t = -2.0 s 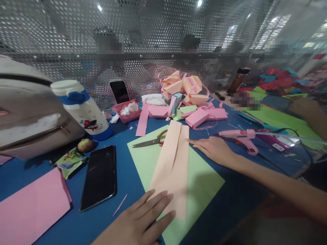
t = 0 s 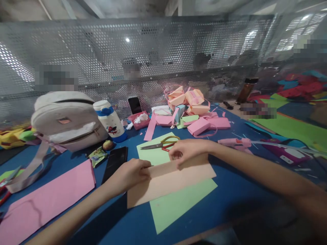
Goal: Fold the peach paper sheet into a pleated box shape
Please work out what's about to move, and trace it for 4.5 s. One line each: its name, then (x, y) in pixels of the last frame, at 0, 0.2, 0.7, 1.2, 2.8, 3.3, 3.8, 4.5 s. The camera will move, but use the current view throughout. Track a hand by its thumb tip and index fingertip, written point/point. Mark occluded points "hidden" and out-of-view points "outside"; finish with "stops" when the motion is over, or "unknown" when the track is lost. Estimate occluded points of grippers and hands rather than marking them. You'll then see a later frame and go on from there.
peach paper sheet: (171, 179) (166, 179) (169, 175) (168, 177) (164, 177) (163, 178) (166, 176) (171, 168)
left hand: (146, 176)/(143, 178) (141, 175)/(142, 180) (150, 171)/(153, 175) (151, 195)/(160, 182) unknown
right hand: (178, 167)/(176, 164) (187, 170)/(186, 166) (185, 160)/(183, 163) (172, 192)/(160, 176) (137, 197)/(126, 185) (179, 193)/(171, 165) (195, 188)/(190, 159) (167, 171)/(166, 170)

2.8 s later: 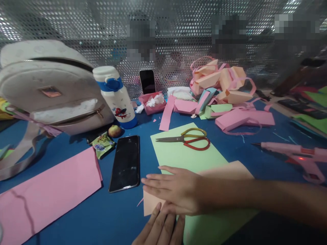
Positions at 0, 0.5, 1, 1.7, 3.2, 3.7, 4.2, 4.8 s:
peach paper sheet: (197, 186) (192, 185) (197, 183) (207, 177) (211, 178) (211, 179) (207, 181) (199, 188)
right hand: (162, 212)/(144, 191) (218, 210)/(201, 168) (238, 205)/(226, 162) (203, 180)/(198, 177) (192, 177)/(189, 178) (192, 171)/(190, 175) (216, 170)/(214, 175) (248, 179)/(248, 185)

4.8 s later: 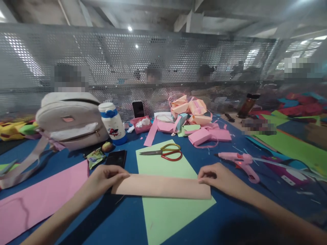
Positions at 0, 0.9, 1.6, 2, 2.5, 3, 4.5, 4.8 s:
peach paper sheet: (162, 186) (174, 185) (171, 185) (174, 186) (174, 185) (178, 185) (171, 182) (171, 181)
left hand: (129, 174)/(129, 181) (149, 161)/(152, 164) (164, 206)/(171, 182) (165, 213)/(172, 183) (193, 233)/(193, 187) outside/(223, 200) (160, 197)/(164, 170) (152, 190)/(152, 165)
right hand: (198, 179)/(200, 184) (209, 194)/(187, 187) (175, 191)/(168, 189) (147, 173)/(141, 169) (148, 175)/(142, 168) (147, 178)/(145, 170) (184, 218)/(173, 186) (185, 216)/(173, 187)

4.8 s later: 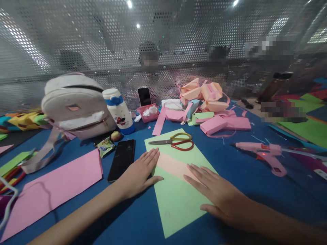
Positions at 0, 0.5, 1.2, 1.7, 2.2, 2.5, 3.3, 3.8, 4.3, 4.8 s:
peach paper sheet: (183, 171) (183, 171) (191, 174) (192, 174) (194, 173) (189, 173) (176, 169) (183, 170) (189, 168) (188, 173)
left hand: (164, 179)/(161, 154) (168, 176)/(159, 152) (211, 216)/(200, 171) (247, 237)/(237, 188) (235, 221)/(233, 173) (184, 203)/(190, 167) (162, 200)/(155, 163) (158, 172)/(155, 154) (168, 163)/(171, 166) (180, 183)/(184, 171)
right hand: (200, 205)/(186, 177) (200, 204)/(185, 178) (220, 228)/(206, 182) (251, 232)/(245, 197) (253, 204)/(243, 180) (213, 223)/(197, 183) (194, 200)/(181, 174) (206, 186)/(196, 170) (219, 180)/(200, 171) (197, 169)/(189, 166)

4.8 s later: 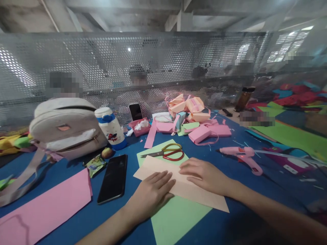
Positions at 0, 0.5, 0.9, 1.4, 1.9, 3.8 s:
peach paper sheet: (179, 182) (179, 183) (180, 181) (180, 182) (188, 187) (171, 200)
left hand: (172, 194)/(176, 181) (174, 205)/(178, 187) (173, 200)/(178, 191) (174, 198)/(180, 187) (184, 207)/(185, 174) unknown
right hand: (187, 178)/(179, 175) (185, 189)/(176, 168) (189, 183)/(178, 167) (189, 180)/(179, 166) (197, 162)/(186, 156) (204, 193)/(212, 204)

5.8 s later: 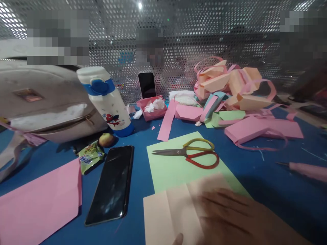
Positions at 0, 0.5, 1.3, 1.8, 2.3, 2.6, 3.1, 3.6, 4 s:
peach paper sheet: (193, 216) (195, 222) (215, 226) outside outside (216, 238) outside outside outside
right hand: outside/(200, 218) outside/(205, 218) (237, 203)/(218, 196) (240, 201)/(220, 191) (239, 187)/(220, 179) (229, 187)/(209, 178) outside/(197, 217) (203, 211)/(203, 203) (205, 210)/(212, 214)

